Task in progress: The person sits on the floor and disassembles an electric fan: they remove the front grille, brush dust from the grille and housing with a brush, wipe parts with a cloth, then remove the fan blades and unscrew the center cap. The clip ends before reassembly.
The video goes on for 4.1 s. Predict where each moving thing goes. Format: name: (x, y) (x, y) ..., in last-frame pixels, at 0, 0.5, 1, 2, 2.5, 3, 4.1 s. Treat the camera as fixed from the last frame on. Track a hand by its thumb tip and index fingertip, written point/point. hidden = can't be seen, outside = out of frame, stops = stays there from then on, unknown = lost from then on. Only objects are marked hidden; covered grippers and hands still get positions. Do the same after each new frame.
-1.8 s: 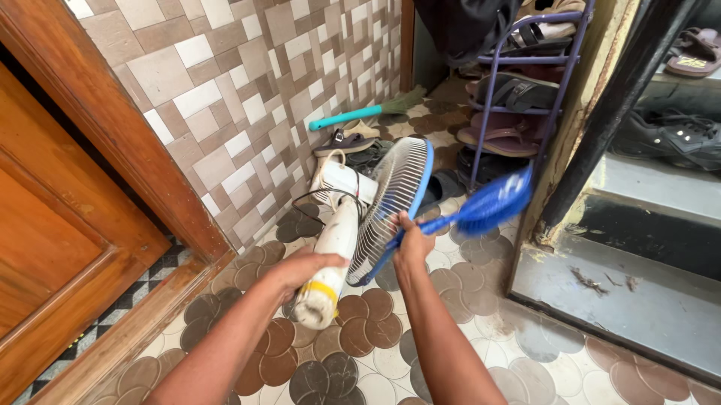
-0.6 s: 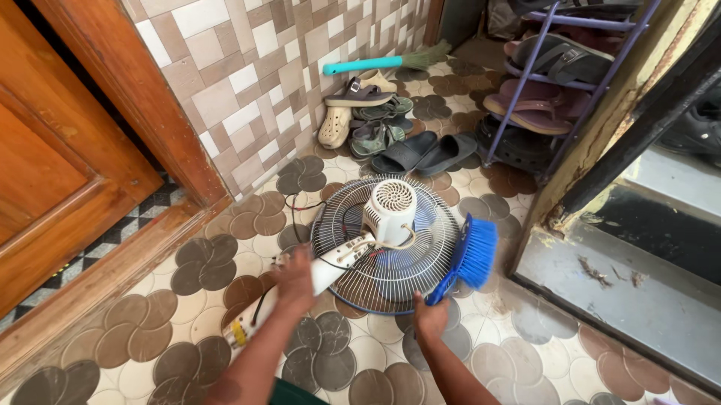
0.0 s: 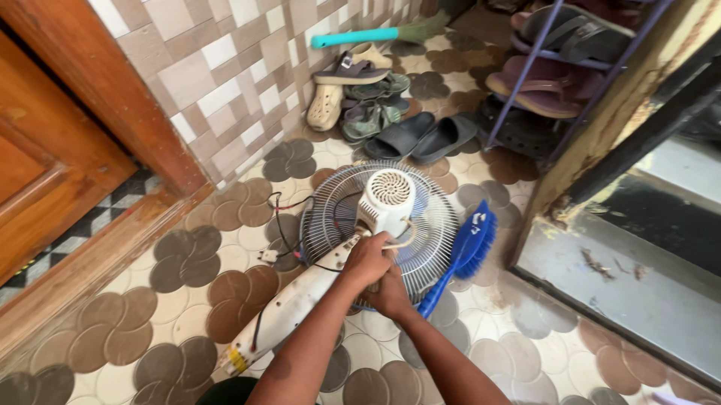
white electric fan with blue-rimmed grille: (374, 231) (374, 238) (369, 233) (369, 233) (381, 236) (389, 235) (385, 232)
left hand: (391, 253)/(392, 243) (290, 282)/(278, 280) (231, 319)/(230, 322) (319, 219)/(319, 215) (407, 193)/(408, 185) (422, 146)/(421, 158) (419, 146)/(406, 169)
right hand: (361, 294)/(370, 264) (348, 280)/(356, 266) (322, 335)/(323, 339) (397, 264)/(398, 251) (425, 245)/(421, 236) (422, 259)/(417, 241) (427, 250)/(411, 220)

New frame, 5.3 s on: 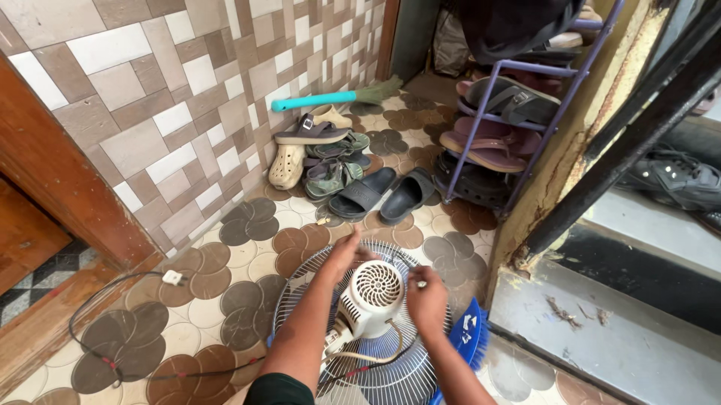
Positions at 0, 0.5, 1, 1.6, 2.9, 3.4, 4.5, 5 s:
left hand: (362, 229)/(374, 240) (349, 283)/(350, 284) (342, 233)/(340, 237) (69, 398)/(57, 392) (270, 375)/(273, 328) (263, 356)/(273, 317) (271, 359)/(278, 318) (269, 352)/(275, 317)
right hand: (410, 275)/(414, 268) (396, 260)/(399, 260) (404, 276)/(399, 257) outside/(310, 402) (344, 303)/(366, 262) (345, 296)/(363, 262) (349, 290)/(365, 259) (350, 284)/(366, 257)

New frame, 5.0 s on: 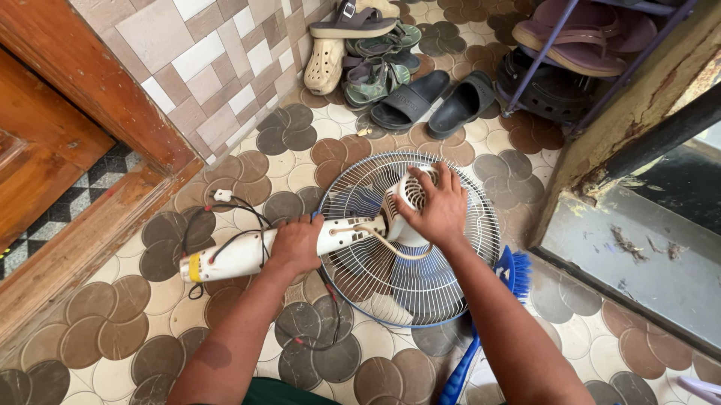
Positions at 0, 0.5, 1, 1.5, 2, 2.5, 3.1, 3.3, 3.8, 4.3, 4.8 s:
white electric fan with blue-rimmed grille: (392, 230) (395, 229) (393, 232) (397, 237) (400, 237) (400, 246) (394, 244) (393, 237) (401, 245) (400, 248) (403, 240)
blue hand brush: (507, 281) (507, 281) (507, 281) (508, 323) (509, 325) (506, 297) (408, 206) (445, 165) (477, 182) (456, 185) (435, 199)
left hand: (312, 258)/(317, 226) (317, 257)/(322, 229) (323, 274)/(320, 244) (336, 281)/(331, 230) (421, 322)/(420, 270) (413, 275)/(405, 250) (367, 246)/(353, 219) (366, 244)/(352, 218) (411, 249)/(374, 198) (423, 230)/(392, 195) (422, 223)/(393, 195)
right hand: (395, 198)/(414, 170) (400, 197)/(415, 172) (419, 182)/(422, 156) (460, 312)/(483, 305) (474, 345)/(513, 340) (467, 315)/(475, 320) (458, 229)/(451, 201) (491, 199)/(463, 161) (506, 208)/(488, 178) (508, 217)/(478, 187) (499, 225)/(469, 188)

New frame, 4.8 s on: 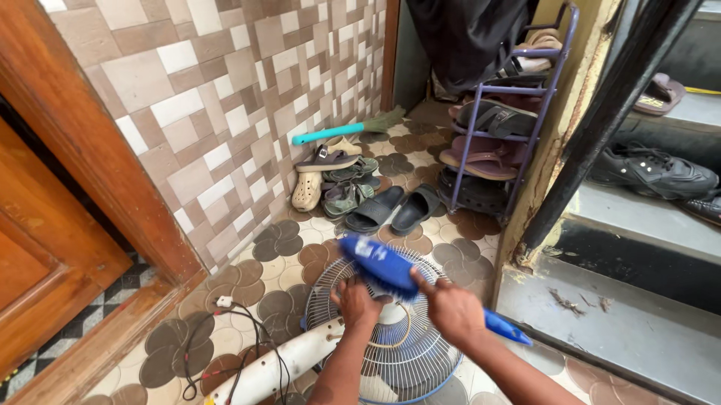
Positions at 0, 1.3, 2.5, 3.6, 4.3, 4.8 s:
blue hand brush: (390, 271) (393, 252) (392, 293) (379, 260) (384, 274) (416, 247)
left hand: (391, 300)/(366, 281) (388, 306)/(359, 278) (389, 304)/(363, 281) (392, 305)/(360, 282) (379, 305)/(364, 275) (378, 308)/(363, 269)
right hand: (444, 289)/(418, 265) (421, 272)/(408, 245) (431, 329)/(409, 290) (423, 284)/(406, 258) (434, 284)/(406, 259) (446, 279)/(429, 253)

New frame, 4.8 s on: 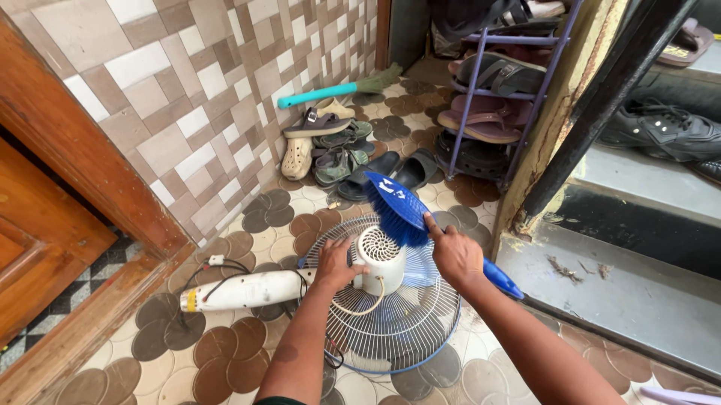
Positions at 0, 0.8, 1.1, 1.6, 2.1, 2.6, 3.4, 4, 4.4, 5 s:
white electric fan with blue-rimmed grille: (370, 283) (361, 287) (363, 282) (379, 270) (396, 243) stops
blue hand brush: (406, 211) (377, 208) (338, 277) (363, 234) (383, 242) (388, 237) (389, 216) (459, 243) (459, 240) (463, 202)
left hand: (368, 273)/(352, 234) (294, 297)/(273, 274) (296, 318)/(288, 283) (342, 299)/(330, 273) (356, 284)/(344, 254) (353, 286)/(343, 256) (356, 286)/(345, 256) (356, 289)/(345, 257) stops
right hand: (438, 244)/(421, 217) (407, 276)/(399, 241) (380, 335)/(357, 293) (404, 289)/(384, 249) (415, 286)/(398, 246) (412, 282)/(399, 243) (415, 262)/(418, 235) (465, 252)/(471, 246) (467, 254)/(472, 247) (472, 253)/(483, 241)

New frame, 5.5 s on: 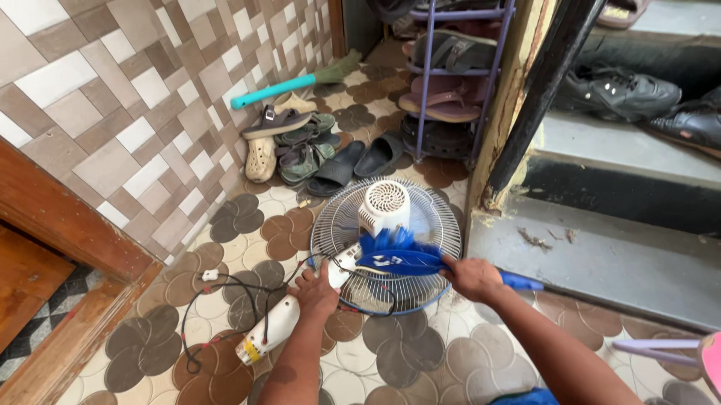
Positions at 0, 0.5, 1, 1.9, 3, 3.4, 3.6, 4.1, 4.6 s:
blue hand brush: (411, 258) (450, 224) (467, 270) (426, 250) (433, 262) (460, 253) (463, 239) (429, 237) (421, 248)
left hand: (338, 289)/(323, 259) (339, 288)/(327, 258) (374, 260)/(363, 256) (359, 232)/(345, 228) (321, 239)/(321, 237) (384, 235)/(383, 202) (401, 208)/(384, 192) (394, 224)/(381, 200) (402, 220)/(372, 197)
right hand: (439, 269)/(443, 257) (480, 251)/(487, 245) (499, 278)/(508, 271) (444, 255)/(452, 249) (451, 280)/(463, 292) (477, 272)/(483, 293) (461, 277)/(457, 288) (428, 252)/(434, 267) (440, 253)/(449, 262)

